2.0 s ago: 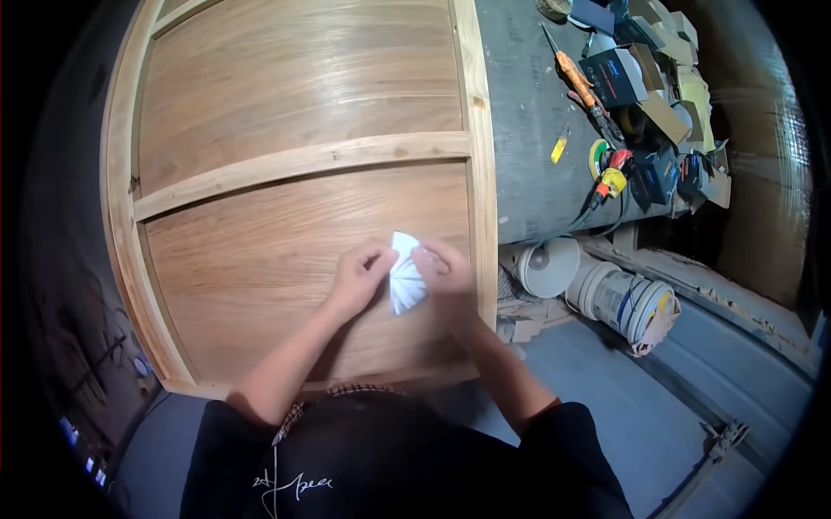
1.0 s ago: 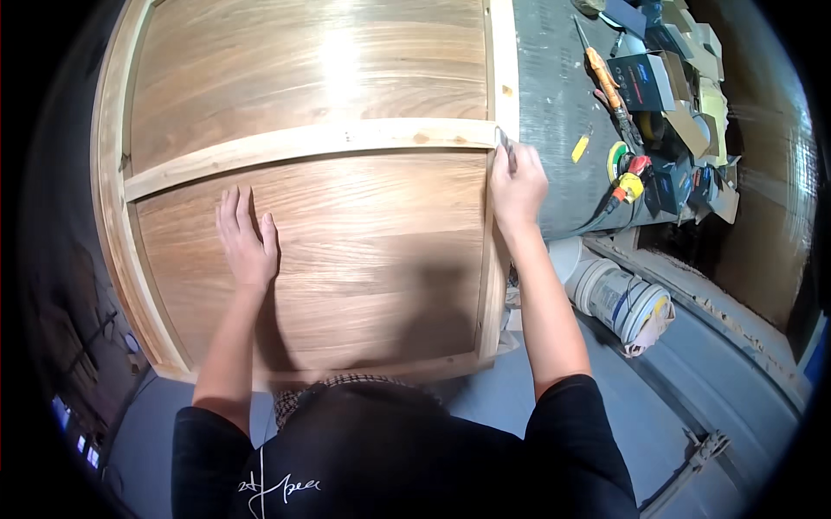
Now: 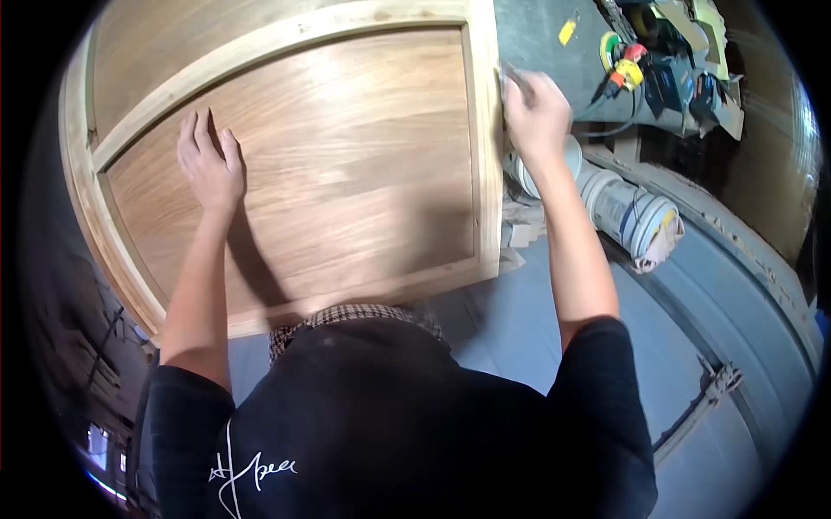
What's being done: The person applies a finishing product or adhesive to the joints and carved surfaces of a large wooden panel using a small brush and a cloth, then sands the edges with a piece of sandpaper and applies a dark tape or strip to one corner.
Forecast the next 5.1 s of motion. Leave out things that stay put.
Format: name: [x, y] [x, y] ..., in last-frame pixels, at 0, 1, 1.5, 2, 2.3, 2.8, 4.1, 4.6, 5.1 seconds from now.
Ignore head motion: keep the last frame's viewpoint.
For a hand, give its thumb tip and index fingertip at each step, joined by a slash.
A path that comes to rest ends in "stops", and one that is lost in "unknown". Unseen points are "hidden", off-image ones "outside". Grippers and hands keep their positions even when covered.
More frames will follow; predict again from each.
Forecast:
folded white sandpaper: [506, 79] [458, 270] [512, 265] [442, 271] [462, 264] [427, 269] [167, 307] [165, 310] [169, 323]
left hand: [227, 128]/[207, 106] [324, 252]/[298, 231] [317, 252]/[291, 234] unknown
right hand: [511, 84]/[512, 78] [482, 277]/[470, 269] [525, 271]/[511, 259] [470, 276]/[449, 272] [488, 271]/[467, 264] [447, 273]/[426, 271] [177, 319]/[163, 310] [170, 318]/[166, 309] [175, 331]/[172, 326]

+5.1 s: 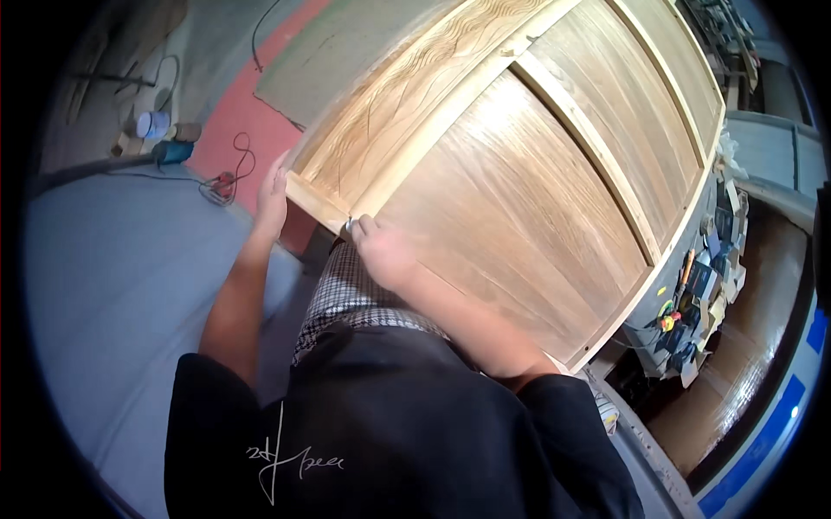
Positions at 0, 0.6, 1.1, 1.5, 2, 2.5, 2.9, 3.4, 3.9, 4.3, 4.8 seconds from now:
folded white sandpaper: [348, 226] [383, 257] [389, 266] [427, 290] [568, 312] [658, 292] [661, 287] [665, 281] [665, 281] [665, 281] hidden
thin dark scraper strip: hidden hidden hidden hidden hidden hidden [702, 189] [702, 189] [683, 191] [684, 193] [684, 227]
left hand: [283, 169]/[289, 152] [314, 206]/[317, 183] [317, 213]/[321, 188] [295, 218]/[299, 195] [455, 264]/[476, 240] [622, 261]/[642, 243] [631, 251]/[643, 233] [634, 254]/[635, 235] [635, 252]/[638, 234] [633, 253]/[639, 235] [643, 253]/[653, 236]
right hand: [367, 245]/[365, 236] [402, 282]/[392, 260] [409, 291]/[401, 270] [440, 316]/[442, 299] [582, 311]/[582, 308] [666, 293]/[671, 293] [691, 213]/[696, 211] [701, 190]/[706, 194] [692, 204]/[693, 206] [688, 205]/[691, 208] [692, 232]/[688, 230]

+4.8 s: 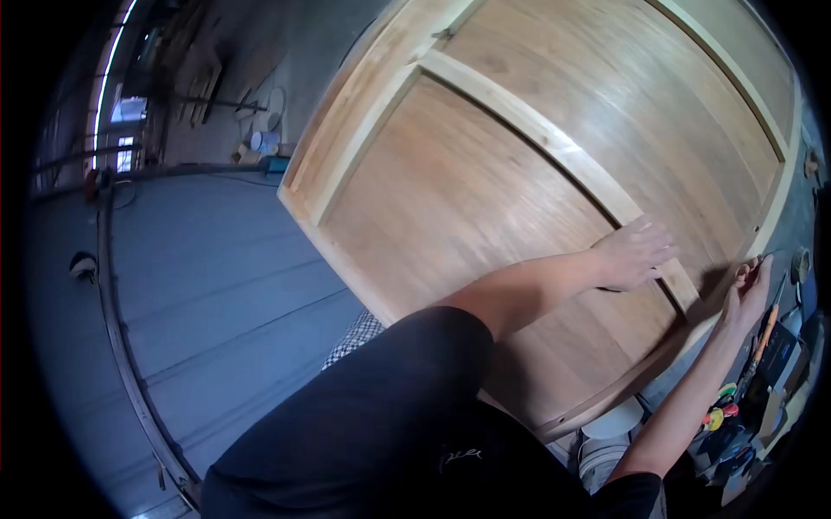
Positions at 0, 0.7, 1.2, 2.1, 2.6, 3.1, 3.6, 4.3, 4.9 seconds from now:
thin dark scraper strip: [762, 258] [303, 181] [307, 181] [304, 183] stops
left hand: [656, 279]/[676, 249] [288, 150]/[295, 145] [293, 175]/[292, 170] stops
right hand: [768, 262]/[762, 258] [308, 189]/[314, 190] [303, 183]/[310, 183] [299, 185]/[306, 184] stops

